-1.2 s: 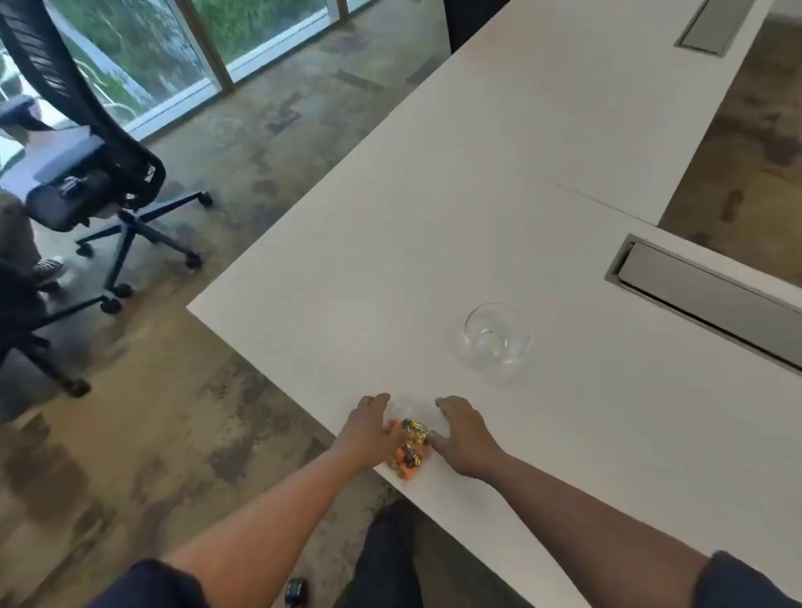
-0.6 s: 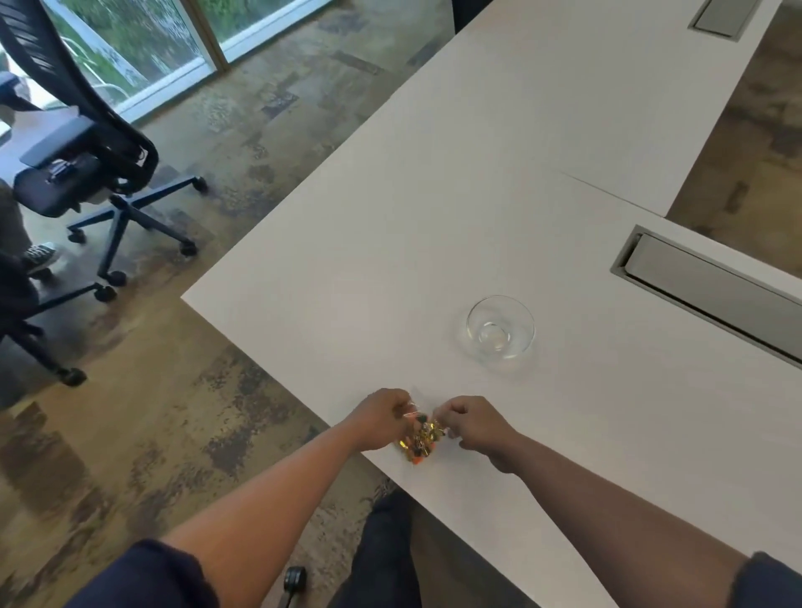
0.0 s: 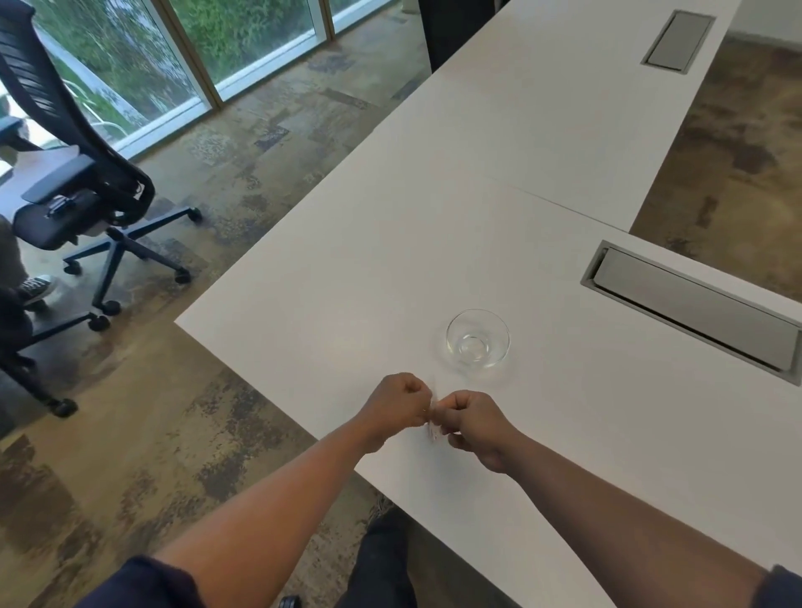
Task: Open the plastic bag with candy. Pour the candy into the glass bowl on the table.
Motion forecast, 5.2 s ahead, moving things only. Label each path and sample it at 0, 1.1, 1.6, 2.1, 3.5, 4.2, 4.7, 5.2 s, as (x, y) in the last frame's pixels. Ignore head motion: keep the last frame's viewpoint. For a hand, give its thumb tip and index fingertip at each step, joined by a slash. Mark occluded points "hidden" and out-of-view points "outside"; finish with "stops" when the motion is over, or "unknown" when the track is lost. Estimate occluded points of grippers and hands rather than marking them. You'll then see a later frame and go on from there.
clear plastic bag: (432, 416) (440, 427) (443, 406) (451, 403) (518, 376) (494, 341) (475, 334) (489, 318)
orange and gold wrapped candies: hidden hidden hidden hidden (533, 383) (508, 338) (474, 341) (478, 338)
left hand: (422, 403)/(427, 403) (438, 424)/(442, 414) (439, 401)/(438, 407) (442, 400)/(448, 403) (479, 351)/(495, 354) (462, 352)/(453, 342) (463, 353)/(455, 338) (494, 351)/(466, 308)
right hand: (428, 416)/(438, 419) (435, 402)/(441, 420) (442, 396)/(442, 410) (457, 400)/(455, 411) (539, 365)/(514, 369) (535, 317)/(519, 323) (494, 299)/(495, 287) (525, 285)/(511, 289)

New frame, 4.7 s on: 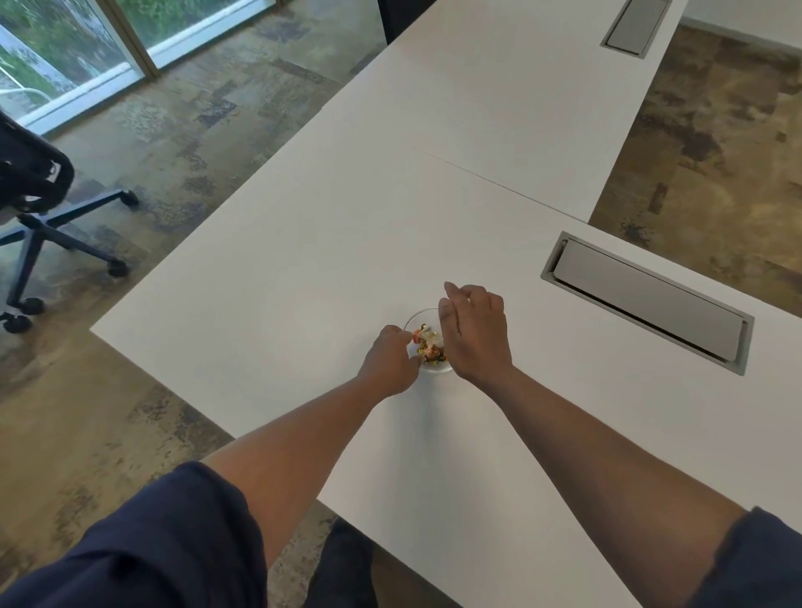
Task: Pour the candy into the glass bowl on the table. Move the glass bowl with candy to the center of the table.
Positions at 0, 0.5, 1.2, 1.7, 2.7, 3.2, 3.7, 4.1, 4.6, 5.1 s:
clear plastic bag: (432, 336) (446, 320) (428, 377) (409, 418) (416, 421) stops
orange and gold wrapped candies: (430, 346) (435, 342) (435, 342) (435, 342) (435, 342) (434, 342) (506, 343) (655, 394) (670, 453) (638, 453)
small glass bowl: (429, 340) (429, 340) (429, 340) (429, 340) (429, 340) (433, 341) (498, 337) (633, 381) (651, 443) (622, 445)
left hand: (420, 357)/(411, 340) (451, 357)/(422, 309) (423, 370)/(410, 366) (399, 417)/(378, 395) (398, 316)/(404, 304) (403, 319)/(422, 310) (467, 299)/(498, 290) (607, 328)/(650, 332) (633, 392)/(673, 404) (607, 410)/(631, 408)
right hand: (450, 302)/(452, 287) (483, 287)/(468, 290) (443, 369)/(453, 367) (432, 431)/(437, 426) (480, 331)/(471, 319) (461, 319)/(450, 308) (544, 316)/(526, 301) (700, 368)/(674, 343) (710, 439)/(690, 416) (671, 443)/(657, 425)

